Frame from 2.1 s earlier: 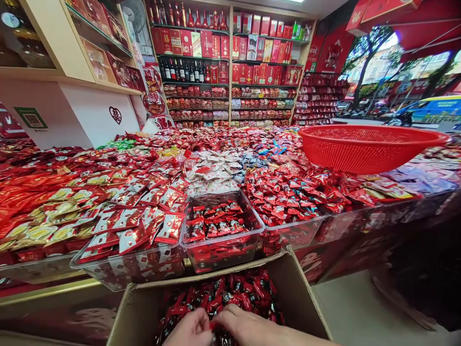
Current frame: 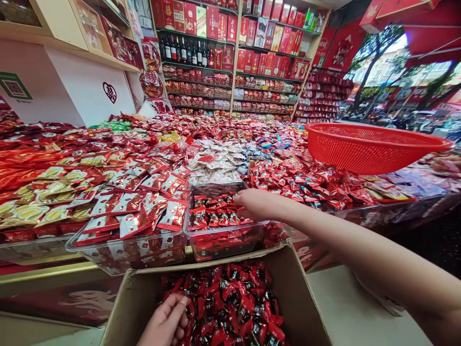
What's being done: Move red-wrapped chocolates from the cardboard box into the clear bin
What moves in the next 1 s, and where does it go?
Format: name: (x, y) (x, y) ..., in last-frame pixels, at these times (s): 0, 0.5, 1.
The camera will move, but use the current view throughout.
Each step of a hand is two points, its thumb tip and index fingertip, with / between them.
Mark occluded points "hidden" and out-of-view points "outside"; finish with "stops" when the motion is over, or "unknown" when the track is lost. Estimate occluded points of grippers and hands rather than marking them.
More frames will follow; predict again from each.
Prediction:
right hand: (242, 216)/(242, 216) (253, 337)/(240, 317) (230, 316)/(228, 312)

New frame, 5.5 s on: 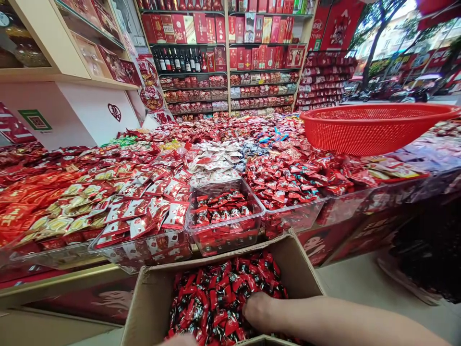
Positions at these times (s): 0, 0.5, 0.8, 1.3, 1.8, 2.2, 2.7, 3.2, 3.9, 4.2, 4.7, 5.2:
red-wrapped chocolate: hidden (237, 294) (215, 287) (228, 283) (217, 288) (222, 266) (226, 282) (234, 275) (237, 208) hidden hidden hidden
right hand: (258, 327)/(252, 325) (239, 326)/(235, 301) (220, 270)/(224, 277) (233, 265)/(237, 278) (221, 315)/(220, 306) (230, 269)/(232, 269) (230, 276)/(230, 278) (236, 272)/(239, 257) (245, 206)/(240, 207) (237, 211)/(236, 217) (234, 221)/(235, 227) (277, 221)/(277, 227)

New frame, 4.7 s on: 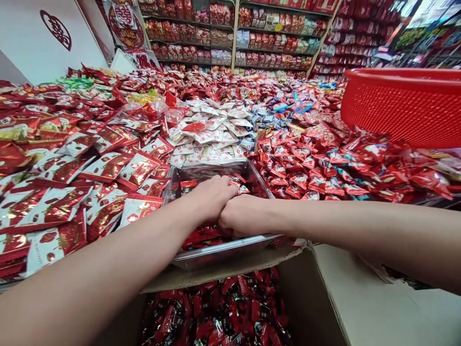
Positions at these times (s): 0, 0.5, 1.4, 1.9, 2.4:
left hand: (231, 204)/(233, 201) (238, 220)/(226, 198) (292, 239)/(286, 220) unknown
right hand: (233, 228)/(233, 235) (353, 293)/(342, 296) unknown

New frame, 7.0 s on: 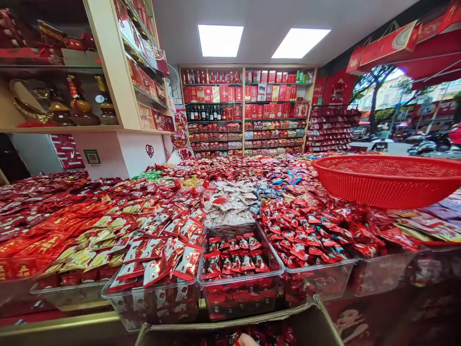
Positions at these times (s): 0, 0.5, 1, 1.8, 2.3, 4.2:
red-wrapped chocolate: hidden hidden outside (242, 300) (226, 268) hidden

